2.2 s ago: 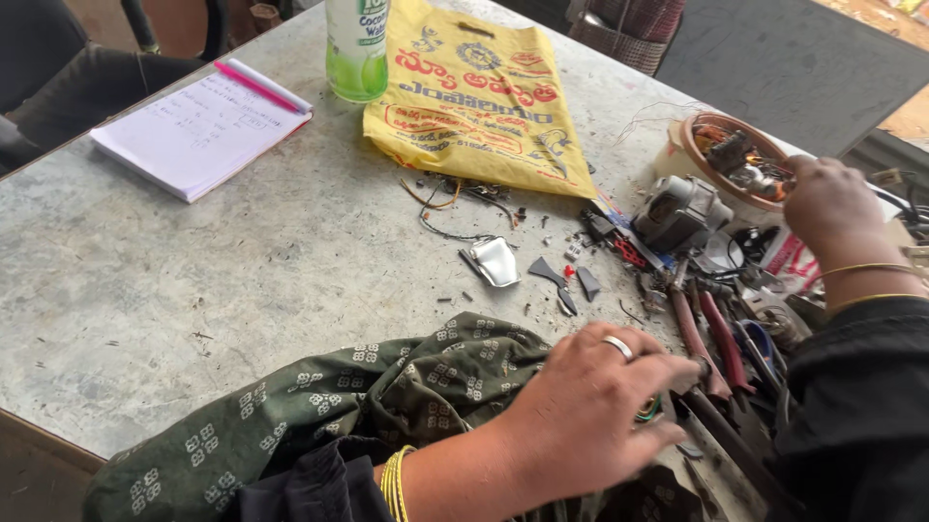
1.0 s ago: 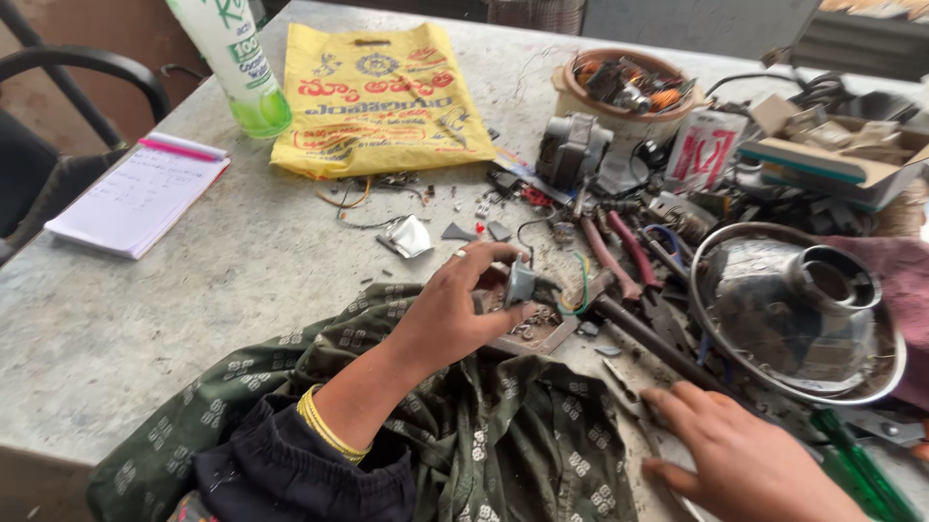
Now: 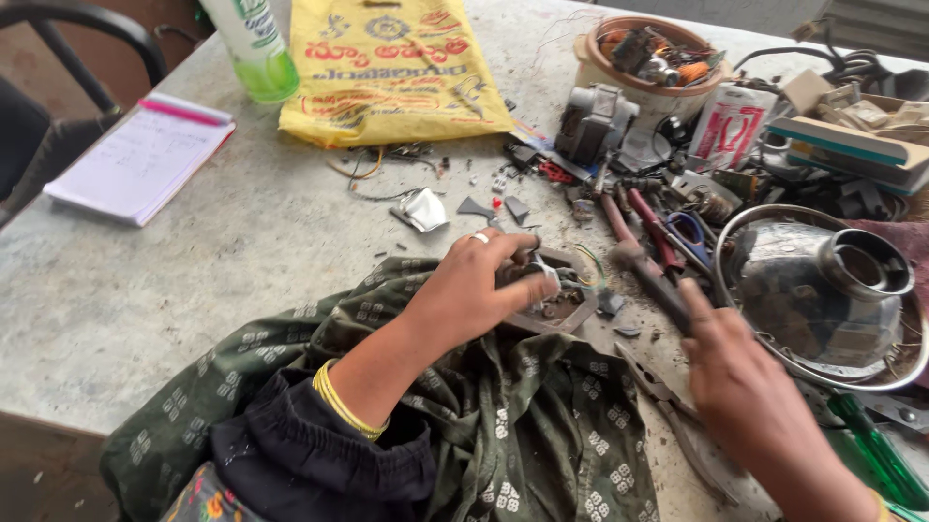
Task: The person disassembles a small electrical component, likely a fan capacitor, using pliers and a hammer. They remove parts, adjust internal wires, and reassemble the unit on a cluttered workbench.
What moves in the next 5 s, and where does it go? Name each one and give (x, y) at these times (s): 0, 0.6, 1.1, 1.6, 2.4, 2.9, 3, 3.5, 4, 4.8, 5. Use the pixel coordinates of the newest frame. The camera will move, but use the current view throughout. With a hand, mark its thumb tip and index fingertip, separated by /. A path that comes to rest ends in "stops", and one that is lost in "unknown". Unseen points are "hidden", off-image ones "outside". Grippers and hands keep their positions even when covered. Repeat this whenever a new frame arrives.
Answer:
small grey motor part with wires: (537, 280) (544, 307) (588, 365) (604, 380) (619, 367) (584, 298) (582, 300) (563, 293) (559, 312) (547, 366) (542, 377)
metal needle-nose pliers: (671, 406) (671, 406) (671, 406) (671, 406) (671, 406) (663, 399) (659, 399) (671, 407) (634, 384) (600, 445) (588, 440)
claw hammer with dark handle: (678, 310) (658, 309) (680, 321) stops
left hand: (551, 292)/(532, 243) (542, 287)/(531, 274) (573, 321)/(580, 328) (592, 334)/(608, 323) (613, 402)/(632, 320) (574, 271)/(611, 282) (570, 263)/(616, 290) (556, 253)/(588, 292) (555, 267)/(586, 301) (567, 306)/(576, 371) (561, 326)/(575, 380)
right hand: (691, 347)/(690, 280) (672, 350)/(658, 292) (619, 403)/(621, 352) (622, 422)/(631, 382) (629, 421)/(633, 360) (661, 402)/(668, 375) (663, 418)/(661, 381) (666, 426)/(665, 382) (642, 425)/(614, 370) (633, 497)/(600, 425) (634, 485)/(592, 428)

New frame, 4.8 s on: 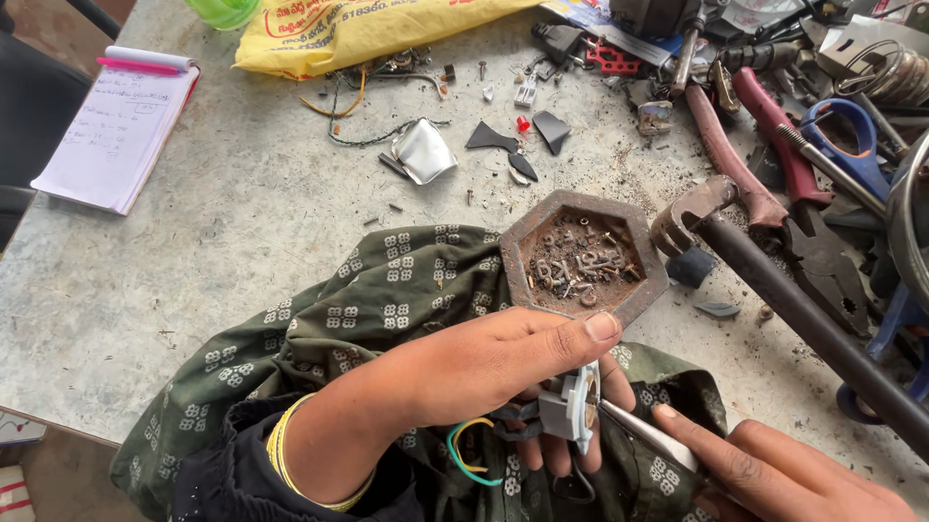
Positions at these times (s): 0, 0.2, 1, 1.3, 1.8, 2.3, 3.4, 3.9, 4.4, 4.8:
small grey motor part with wires: (569, 409) (564, 421) (603, 400) (672, 508) (718, 432) (697, 437) (692, 474) (718, 502) (720, 452) (697, 471)
metal needle-nose pliers: (671, 448) (651, 450) (739, 385) (698, 386) stops
left hand: (600, 322)/(620, 407) (592, 349)/(619, 416) (627, 428)/(661, 321) outside/(755, 401) (656, 500)/(664, 404) (659, 483)/(682, 393) (675, 443)/(664, 415) outside/(717, 497) (713, 486)/(724, 381) (697, 490)/(722, 407)
right hand: (715, 512)/(673, 416) (717, 501)/(659, 431) (770, 427)/(743, 351) (748, 502)/(732, 398) (815, 450)/(797, 405) (764, 441)/(732, 416) (740, 428)/(701, 409) (723, 426)/(703, 421) (780, 445)/(756, 406) outside/(703, 444)

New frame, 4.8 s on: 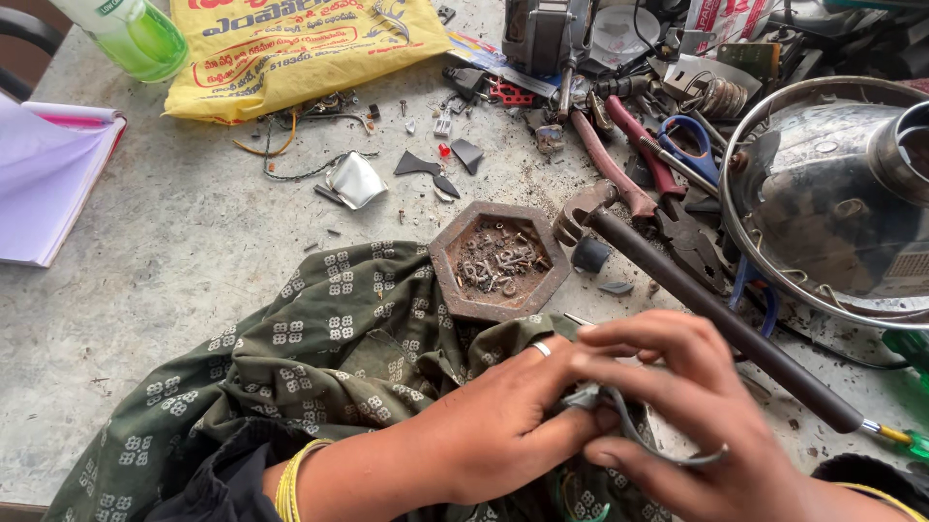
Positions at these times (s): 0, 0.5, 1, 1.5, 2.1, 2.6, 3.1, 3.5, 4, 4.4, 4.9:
small grey motor part with wires: (598, 406) (553, 392) (593, 427) (532, 361) (489, 308) (484, 303) (526, 350) (545, 368) (547, 372) (538, 370) (530, 434)
metal needle-nose pliers: (584, 323) (584, 323) (584, 323) (584, 323) (643, 366) (666, 383) (599, 437) (599, 450) (605, 439) (602, 394) (610, 468)
left hand: (598, 418)/(614, 355) (584, 393)/(585, 373) (595, 379)/(634, 415) (517, 299)/(568, 321) (455, 264)/(524, 261) (441, 253)/(515, 254) (511, 290)/(572, 319) (559, 354)/(572, 352) (576, 366)/(577, 351) (529, 320)/(566, 346) (543, 342)/(597, 430)
right hand: (609, 449)/(599, 382) (671, 490)/(637, 479) (722, 370)/(670, 384) (693, 332)/(680, 291) (692, 383)/(669, 342) (687, 386)/(669, 345) (620, 474)/(591, 420) (611, 514)/(582, 414) (601, 500)/(605, 440) (629, 430)/(614, 373) (620, 481)/(586, 476)

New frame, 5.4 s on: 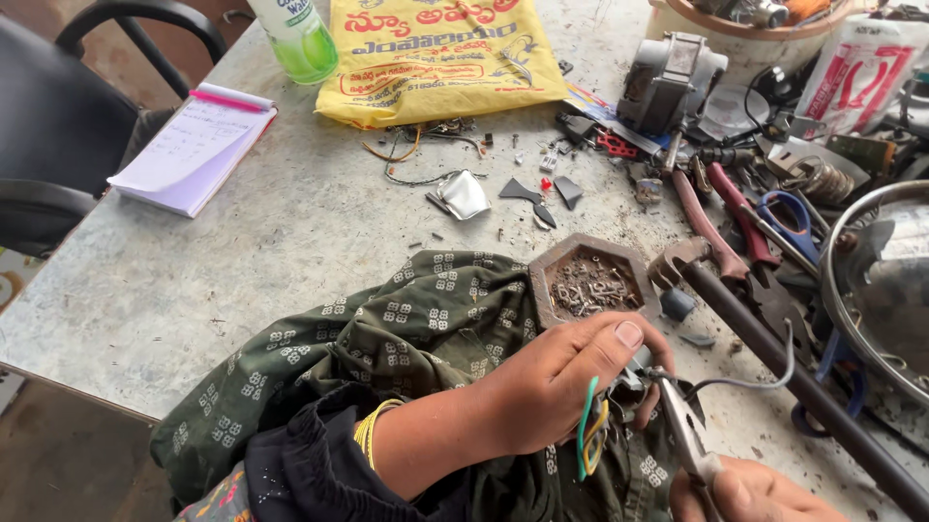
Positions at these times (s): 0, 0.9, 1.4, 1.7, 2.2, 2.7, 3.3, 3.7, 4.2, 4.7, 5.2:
small grey motor part with wires: (624, 391) (629, 370) (598, 334) (613, 350) (630, 417) (632, 457) (625, 446) (629, 424) (635, 415) (646, 422) (627, 404)
metal needle-nose pliers: (697, 458) (713, 421) (776, 442) (713, 462) (678, 474) (687, 506) (692, 473) (688, 474) (680, 458) (682, 475) (677, 492)
left hand: (637, 335)/(665, 381) (639, 377)/(689, 312) (637, 347)/(657, 326) (601, 285)/(669, 345) (650, 341)/(688, 445) (671, 410)/(667, 453) (672, 385)/(673, 434) (658, 360)/(690, 430) (650, 345)/(704, 424) (656, 366)/(703, 433) (640, 335)/(705, 422)
right hand: (725, 477)/(697, 483) (725, 440)/(677, 430) (793, 455)/(735, 456) (728, 473)/(683, 476) (702, 507)/outside outside (700, 510)/(678, 470) (685, 520)/(672, 448) (685, 488)/(676, 478) (688, 495)/(663, 417) (698, 509)/(681, 481)

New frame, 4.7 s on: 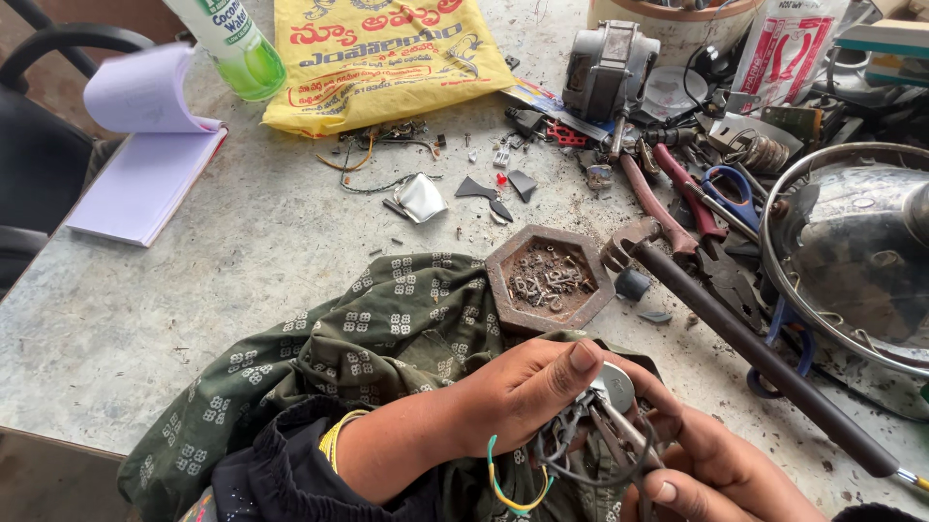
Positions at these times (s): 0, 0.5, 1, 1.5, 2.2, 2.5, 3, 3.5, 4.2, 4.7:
small grey motor part with wires: (592, 403) (570, 388) (569, 398) (570, 405) (554, 389) (551, 362) (565, 367) (558, 360) (559, 395) (579, 404)
metal needle-nose pliers: (636, 449) (629, 467) (632, 463) (638, 459) (632, 402) (629, 362) (642, 394) (654, 376) (642, 416) (640, 396)
left hand: (592, 348)/(650, 407) (571, 320)/(649, 397) (586, 332)/(643, 396) (593, 350)/(638, 408) (581, 321)/(592, 397) (552, 281)/(579, 369) (555, 294)/(543, 374) (545, 282)/(601, 362) (574, 331)/(560, 400) (580, 335)/(579, 395)
right hand: (653, 468)/(628, 396) (664, 481)/(648, 456) (671, 481)/(657, 455) (672, 471)/(663, 458) (639, 481)/(644, 386) (646, 415)/(642, 332) (648, 440)/(645, 396) (655, 435)/(660, 377) (675, 445)/(651, 406) (639, 422)/(648, 367)

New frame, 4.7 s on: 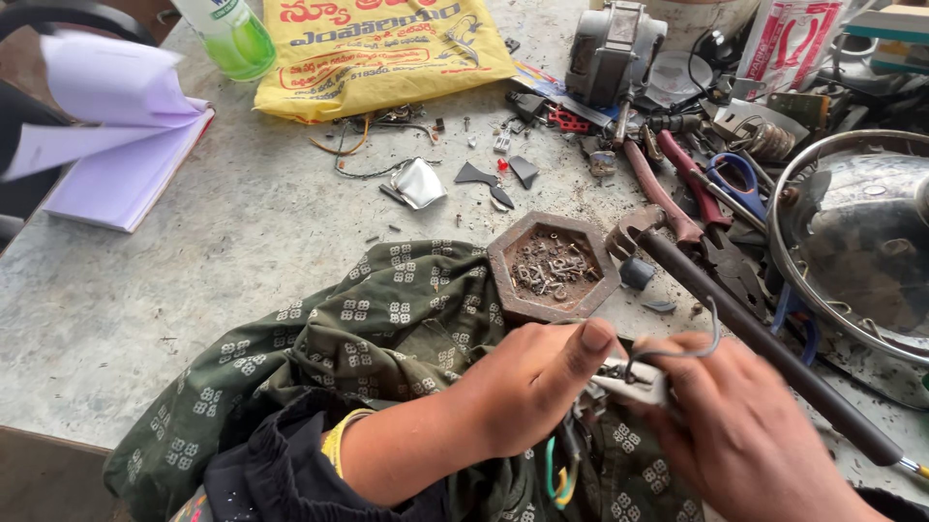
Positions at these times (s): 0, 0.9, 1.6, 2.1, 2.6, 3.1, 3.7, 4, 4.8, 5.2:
small grey motor part with wires: (589, 394) (582, 417) (588, 386) (573, 382) (582, 387) (589, 383) (636, 339) (650, 292) (718, 215) (683, 222)
metal needle-nose pliers: (647, 386) (656, 397) (666, 396) (650, 405) (649, 378) (656, 352) (661, 366) (664, 330) (719, 260) (720, 261)
left hand: (594, 323)/(586, 385) (607, 312)/(631, 436) (589, 310)/(593, 399) (585, 287)/(590, 388) (586, 294)/(615, 403) (588, 288)/(640, 382) (681, 416)/(638, 276) (673, 295)/(640, 250) (760, 222)/(710, 180) (677, 195)/(693, 190)
right hand: (645, 412)/(655, 356) (664, 396)/(669, 365) (653, 435)/(636, 404) (673, 446)/(648, 371) (662, 394)/(666, 357) (662, 354)/(664, 314) (643, 393)/(638, 411) (636, 356)/(641, 375) (696, 279)/(713, 294) (703, 279)/(726, 280)

